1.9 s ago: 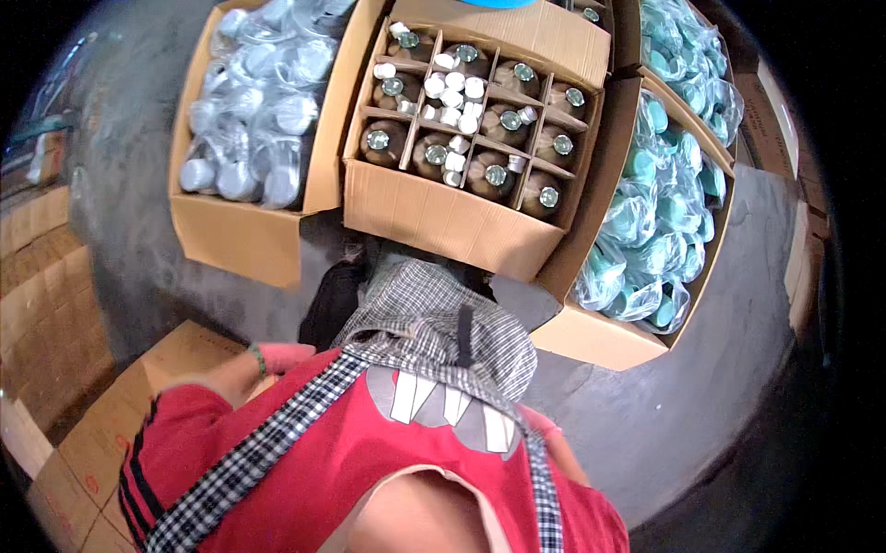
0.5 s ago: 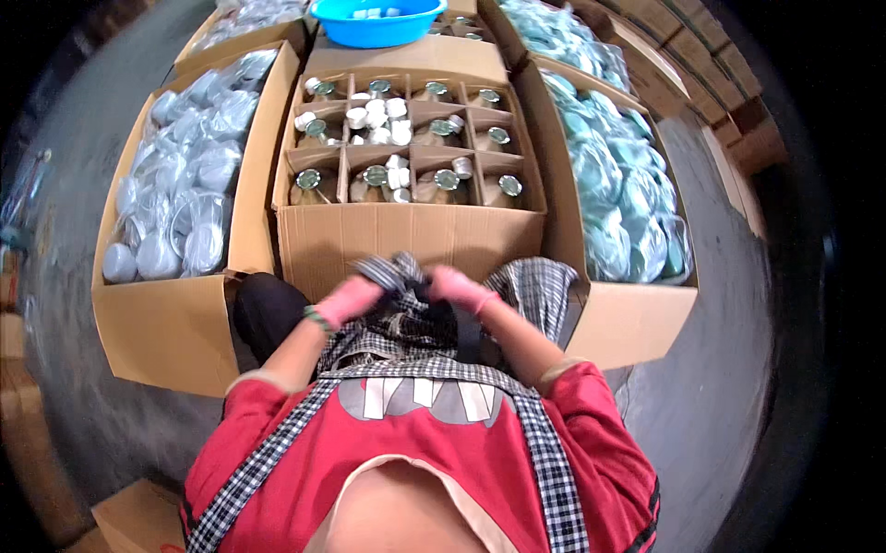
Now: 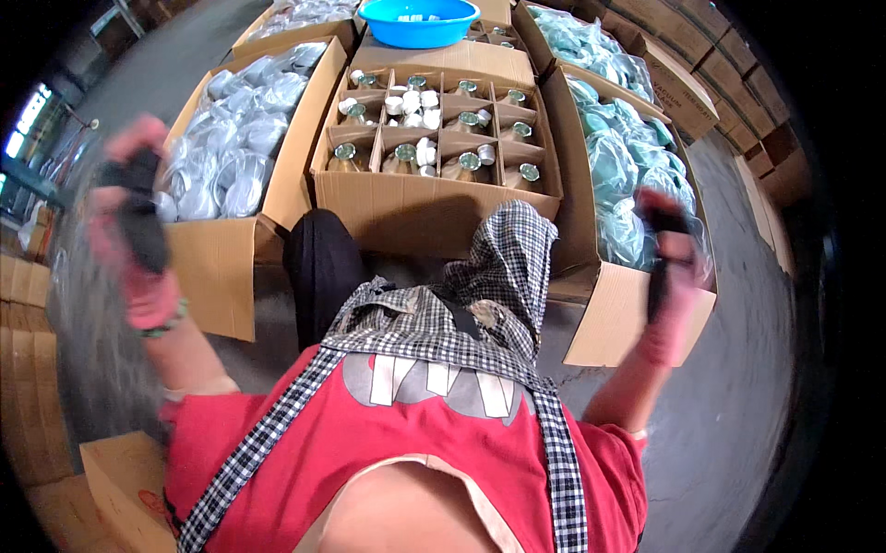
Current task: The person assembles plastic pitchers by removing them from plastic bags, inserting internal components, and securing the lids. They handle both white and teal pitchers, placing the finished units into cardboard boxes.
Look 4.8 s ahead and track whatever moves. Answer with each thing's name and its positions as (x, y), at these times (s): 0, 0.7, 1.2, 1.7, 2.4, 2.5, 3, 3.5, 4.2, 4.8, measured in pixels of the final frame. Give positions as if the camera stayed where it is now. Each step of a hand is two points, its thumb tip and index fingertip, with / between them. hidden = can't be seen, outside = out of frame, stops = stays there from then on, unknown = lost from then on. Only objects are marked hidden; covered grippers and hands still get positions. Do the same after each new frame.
white plastic cap: (486, 153) (486, 153) (486, 153) (486, 153) (486, 153) (479, 156) (522, 159) (521, 175) (522, 168) (522, 161)
white plastic cap: hidden hidden hidden hidden hidden hidden (322, 142) (337, 153) stops
left hand: (100, 203)/(128, 147) (279, 428)/(353, 349) (274, 288)/(341, 237) (315, 156)/(377, 140) (420, 141)/(418, 124) (431, 143)/(430, 128) (327, 159)/(316, 143) (339, 168)/(324, 153) (348, 164)/(334, 150) (423, 159)/(404, 159)
right hand: (667, 240)/(660, 193) (731, 417)/(750, 347) (741, 314)/(729, 222) (760, 237)/(732, 165) (488, 173)/(481, 158) (481, 171)/(472, 159) (514, 166)/(529, 145) (523, 191)/(531, 174) (507, 172)/(519, 161) (438, 172)/(439, 149)

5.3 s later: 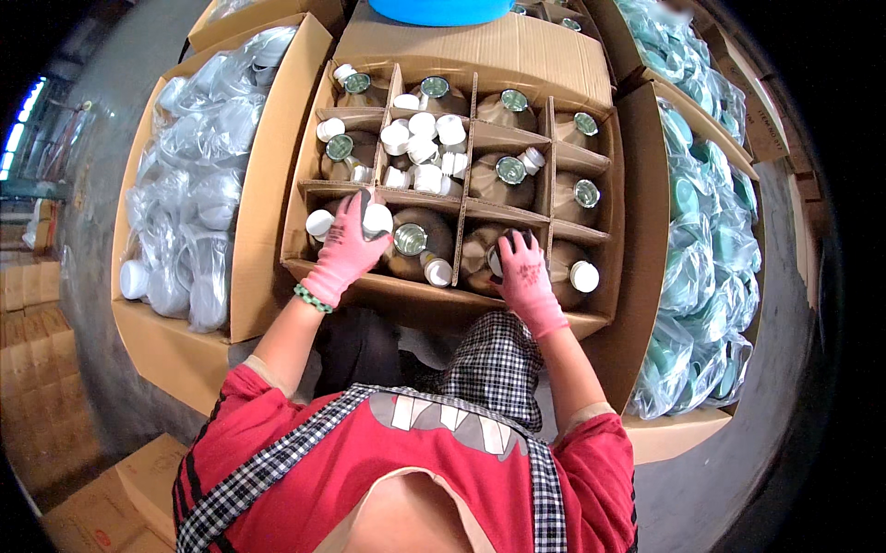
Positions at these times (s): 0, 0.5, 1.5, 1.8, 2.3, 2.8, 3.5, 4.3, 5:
white plastic cap: (375, 218) (387, 227) (409, 242) stops
bunch of white caps: (424, 148) (424, 148) (440, 151) (447, 157) (445, 165) (449, 148) outside stops
white plastic cap: hidden hidden hidden hidden hidden hidden (430, 184) (423, 180) (574, 151)
left hand: (388, 233)/(372, 195) (440, 259)/(425, 231) (437, 173)/(430, 127) (435, 163)/(435, 138) (453, 142)/(455, 143) (441, 152)/(437, 133) (408, 190)/(395, 173) (349, 152)/(334, 131) (333, 136)/(332, 122)
right hand: (490, 274)/(499, 235) (485, 268)/(501, 241) (453, 150)/(461, 119) (458, 149)/(470, 137) (447, 201)/(447, 170) (458, 152)/(459, 145) (427, 195)/(452, 183) (419, 193)/(436, 172) (561, 166)/(582, 149)

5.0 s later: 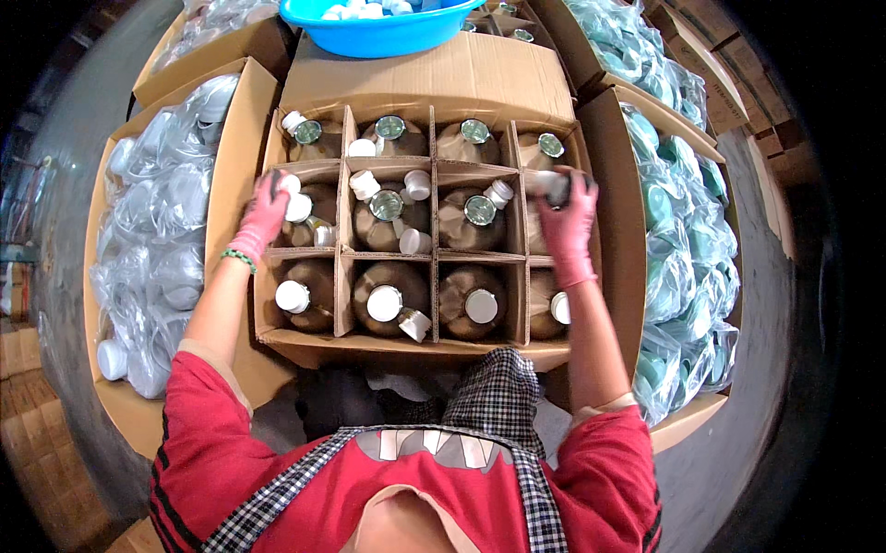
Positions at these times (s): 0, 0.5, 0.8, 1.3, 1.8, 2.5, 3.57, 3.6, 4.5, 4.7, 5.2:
white plastic cap: (548, 185) (554, 218) (546, 220) (564, 223) stops
white plastic cap: (288, 184) (294, 183) (303, 151) (385, 186) (387, 194) (388, 204) stops
white plastic cap: (498, 194) (498, 194) (498, 194) (493, 198) (488, 203) hidden (484, 211) stops
white plastic cap: (324, 236) (324, 236) (324, 236) (324, 236) (324, 236) hidden (487, 129) stops
white plastic cap: (417, 184) (417, 184) (417, 184) (417, 184) (417, 184) (417, 184) (536, 229) (538, 226) hidden hidden hidden
left hand: (294, 189)/(291, 173) (287, 189)/(294, 174) (310, 175)/(293, 151) (395, 208)/(389, 171) (418, 207)/(407, 194) (347, 236)/(347, 227) (492, 141)/(483, 109) (492, 142)/(482, 110) (395, 91)/(384, 84) (304, 105)/(286, 109) (311, 109)/(292, 109)
right hand: (534, 200)/(554, 180) (545, 227)/(558, 203) (544, 215)/(563, 200) (508, 202)/(502, 184) (488, 223)/(494, 189) (460, 212)/(465, 187) (552, 230)/(536, 211) (551, 227)/(538, 207) (539, 145)/(550, 138) (540, 136)/(554, 140) (538, 141)/(564, 131)

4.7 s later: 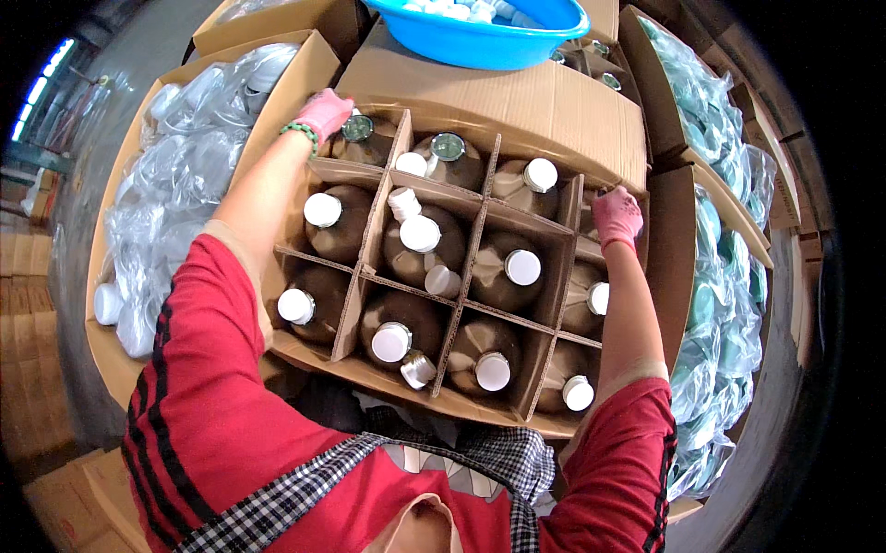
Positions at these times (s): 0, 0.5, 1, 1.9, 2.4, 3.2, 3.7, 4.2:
white plastic cap: (343, 108) (337, 100) (343, 108) (357, 126) stops
white plastic cap: (410, 165) (410, 165) (410, 165) (429, 166) (448, 132) (452, 141) stops
white plastic cap: (404, 203) (404, 203) (404, 203) (404, 203) (404, 203) (404, 203) (399, 193) (394, 182)
left hand: (354, 96)/(334, 96) (362, 102)/(342, 97) (377, 123)/(370, 107) (425, 170)/(409, 140) (454, 136)/(442, 119) (470, 146)/(463, 120) (397, 203)/(422, 187) (410, 205)/(406, 175)
right hand: (600, 190)/(612, 198) (596, 195)/(625, 191) (596, 196)/(623, 192) (655, 330)/(685, 321) (655, 328)/(684, 322) (652, 328)/(684, 321) stops

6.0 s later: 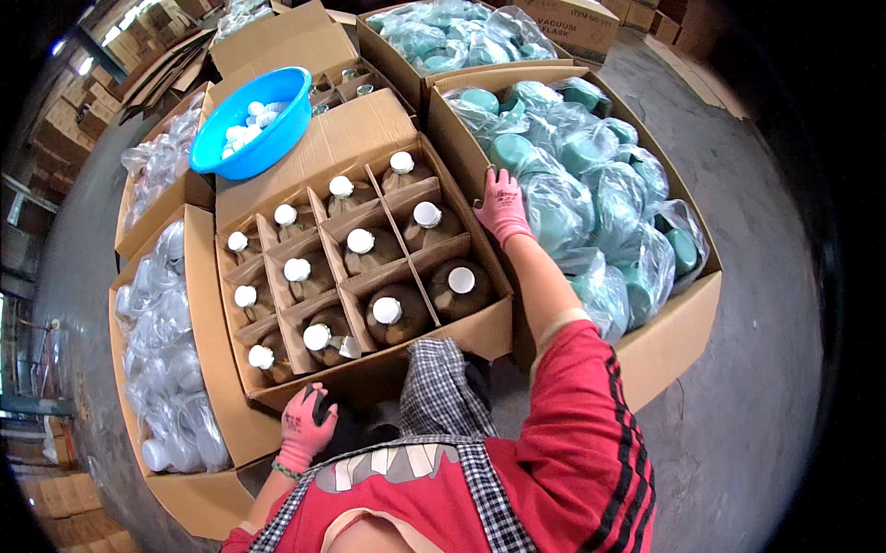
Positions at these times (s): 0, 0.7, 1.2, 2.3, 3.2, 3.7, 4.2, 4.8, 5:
gray-white plastic pitcher: (156, 453) (156, 453) (156, 453) (156, 453) (171, 458) (130, 477) (101, 507) (226, 486) (244, 439)
clear plastic bag: hidden hidden hidden hidden (175, 447) (129, 472) (105, 516) (236, 429) (234, 396)
left hand: (334, 410)/(323, 395) (305, 412)/(293, 402) (300, 407)/(287, 395) (272, 461)/(265, 468) (191, 431)/(187, 430) (114, 477)/(114, 474) unknown
right hand: (478, 205)/(494, 171) (565, 346)/(592, 332) (571, 346)/(585, 340) (421, 398)/(421, 357) (385, 360)/(391, 331) (362, 363)/(364, 333) (250, 435)/(228, 373) (355, 351)/(355, 329) (353, 350)/(349, 331)

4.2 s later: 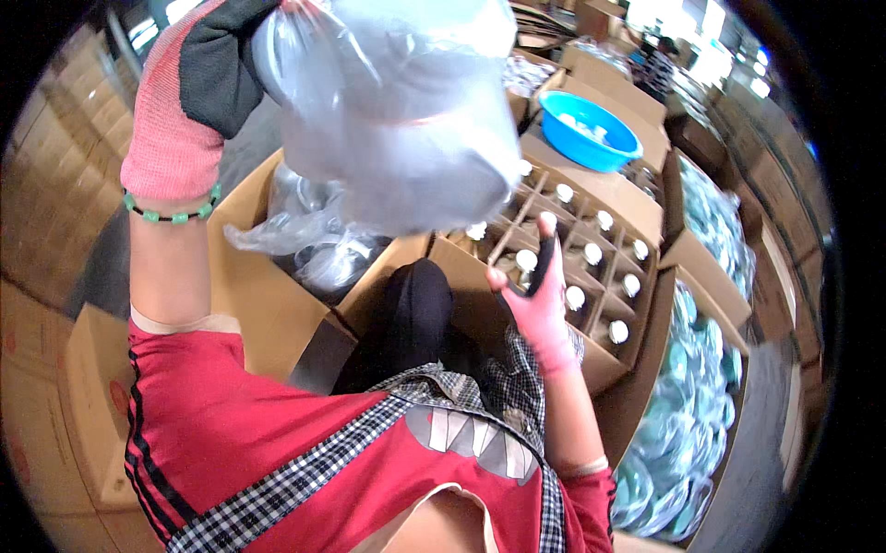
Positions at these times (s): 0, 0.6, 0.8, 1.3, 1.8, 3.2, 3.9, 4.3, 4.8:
gray-white plastic pitcher: (395, 111) (539, 285) (504, 275) (573, 334) (568, 329) (611, 383) (613, 378) (598, 383) (563, 376)
clear plastic bag: (399, 118) (522, 260) (491, 241) (523, 374) (583, 411) (533, 345) (543, 344) (535, 344) (487, 345)
left hand: outside (475, 323)/(511, 252) (401, 220)/(411, 193) (472, 402)/(483, 301) (510, 267)/(522, 240) (511, 321)/(514, 290) (526, 311)/(529, 286) (520, 318)/(526, 290) (455, 333)/(468, 313)
right hand: (499, 275)/(549, 230) (567, 314)/(572, 304) (559, 313)/(564, 301) (630, 344)/(623, 311) (566, 363)/(564, 346) (652, 470)/(707, 399) (682, 404)/(701, 376) (672, 412)/(710, 376) (610, 356)/(626, 322)

